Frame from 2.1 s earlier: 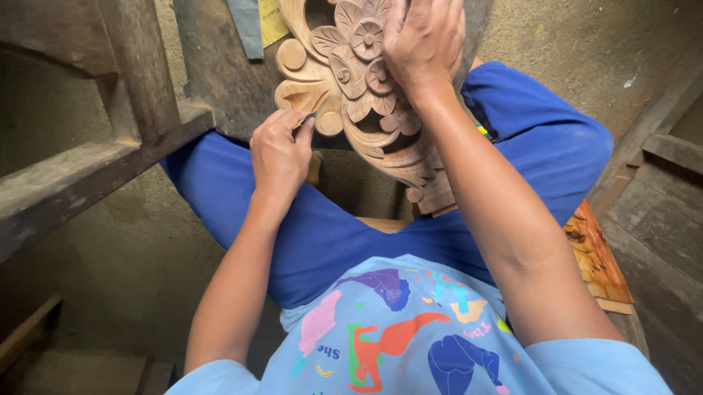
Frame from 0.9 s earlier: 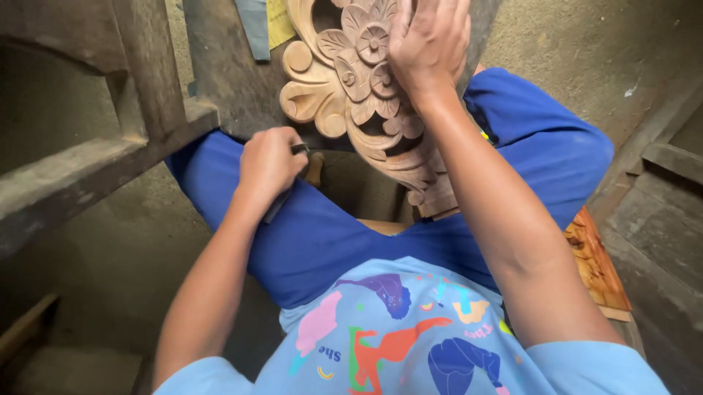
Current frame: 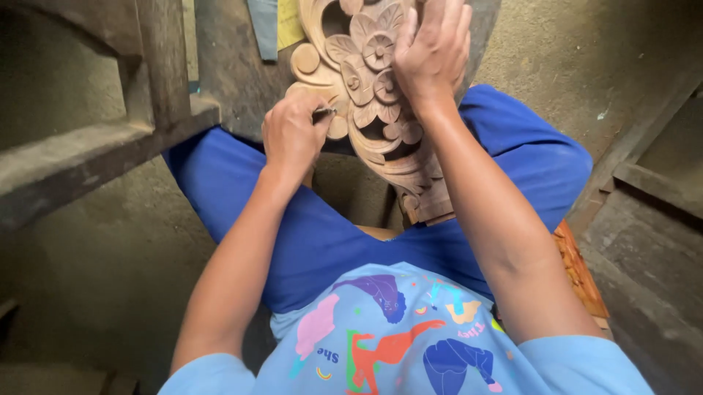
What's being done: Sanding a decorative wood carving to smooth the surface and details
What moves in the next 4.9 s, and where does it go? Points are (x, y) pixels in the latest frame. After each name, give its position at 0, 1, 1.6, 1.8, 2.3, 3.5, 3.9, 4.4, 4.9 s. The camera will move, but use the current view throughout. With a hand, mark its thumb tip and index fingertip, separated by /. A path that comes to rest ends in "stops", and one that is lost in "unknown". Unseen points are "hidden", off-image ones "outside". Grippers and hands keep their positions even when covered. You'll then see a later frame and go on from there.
carved floral wooden panel: (379, 52) (379, 52) (379, 52) (379, 52) (362, 65) (410, 91) (389, 82) (383, 79) (383, 79)
folded gray sandpaper strip: (322, 114) (309, 137) (339, 140) (429, 113) (447, 193) (323, 116) (295, 97) (253, 110) (259, 116)
left hand: (327, 115)/(327, 102) (295, 107)/(283, 104) (363, 185)/(364, 160) (340, 172)/(336, 171) (360, 165)/(374, 169) (336, 139)/(328, 161) (257, 61)/(267, 66) (305, 29)/(282, 35) (304, 26)/(282, 34)
right hand: (407, 15)/outside (411, 55)/(425, 40) (370, 176)/(373, 152) (452, 101)/(445, 90) (452, 149)/(460, 145) (360, 95)/(361, 82) (349, 91)/(355, 80) (321, 113)/(323, 99) (328, 115)/(330, 106)

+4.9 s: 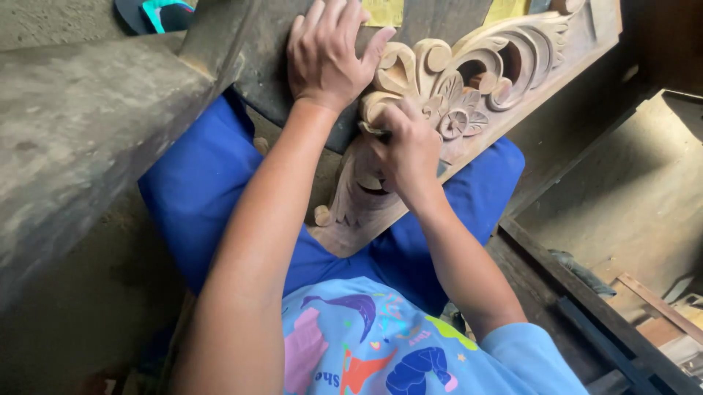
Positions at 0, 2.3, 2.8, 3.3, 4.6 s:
folded gray sandpaper strip: (379, 132) (481, 132) stops
left hand: (389, 32)/(360, 25) (368, 13)/(348, 20) (363, 19)/(343, 24) (364, 23)/(344, 19) (360, 25)/(341, 28)

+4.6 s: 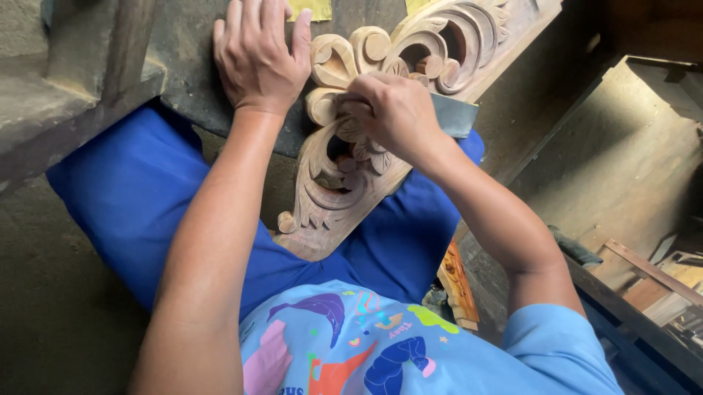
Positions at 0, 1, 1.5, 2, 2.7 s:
small pinkish sandpaper piece: (345, 108) (344, 101) (343, 98) (412, 120) (499, 147)
left hand: (303, 11)/(283, 16) (306, 7)/(285, 15) (306, 11)/(285, 21) (304, 12)/(285, 13) (365, 61)/(369, 28)
right hand: (355, 100)/(361, 100) (335, 93)/(342, 90) (347, 97)/(351, 98) (345, 118)/(348, 111) (499, 144)/(505, 139)

